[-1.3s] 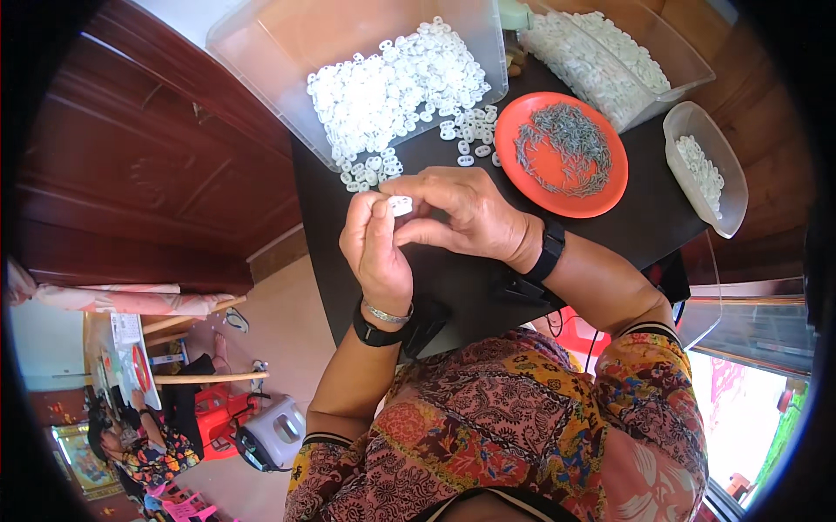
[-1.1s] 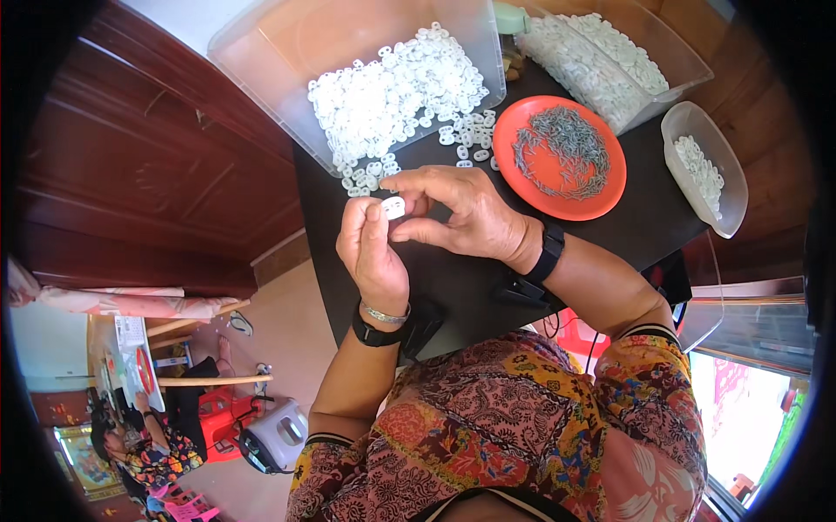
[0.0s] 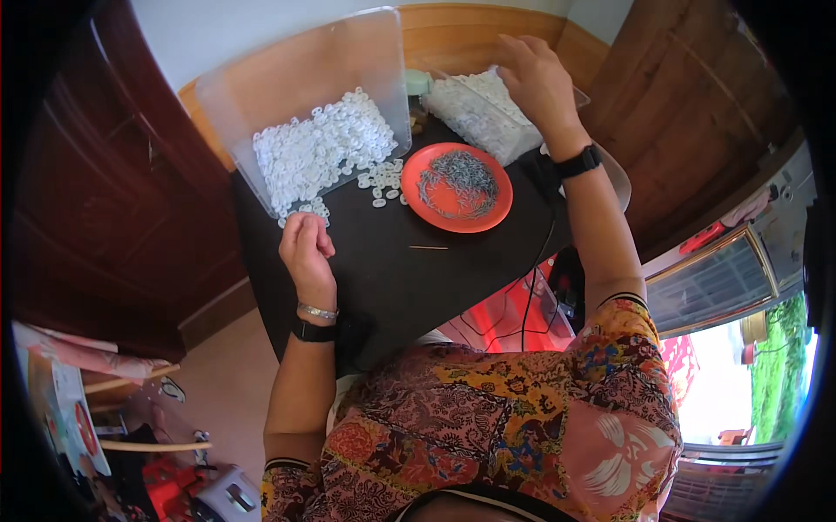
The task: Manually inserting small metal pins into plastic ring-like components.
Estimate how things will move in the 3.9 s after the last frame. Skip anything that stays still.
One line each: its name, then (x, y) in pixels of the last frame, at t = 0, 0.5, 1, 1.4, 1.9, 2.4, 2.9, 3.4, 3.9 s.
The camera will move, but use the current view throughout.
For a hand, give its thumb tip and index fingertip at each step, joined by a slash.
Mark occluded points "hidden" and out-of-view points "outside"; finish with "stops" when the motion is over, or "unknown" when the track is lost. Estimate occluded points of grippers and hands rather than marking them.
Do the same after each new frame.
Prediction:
left hand: (308, 217)/(321, 226) (318, 213)/(331, 226) (321, 217)/(332, 227) (323, 215)/(334, 225) (320, 214)/(332, 226) (284, 220)/(293, 225) (289, 223)/(291, 219) (274, 207)/(281, 203) (280, 239)/(277, 234)
right hand: (500, 66)/(500, 41) (436, 175)/(431, 169) (456, 177)/(450, 174) (443, 196)/(440, 193) (438, 181)/(435, 175) (363, 194)/(355, 190) (353, 204)/(343, 203) (358, 209)/(347, 205) (359, 214)/(354, 207)

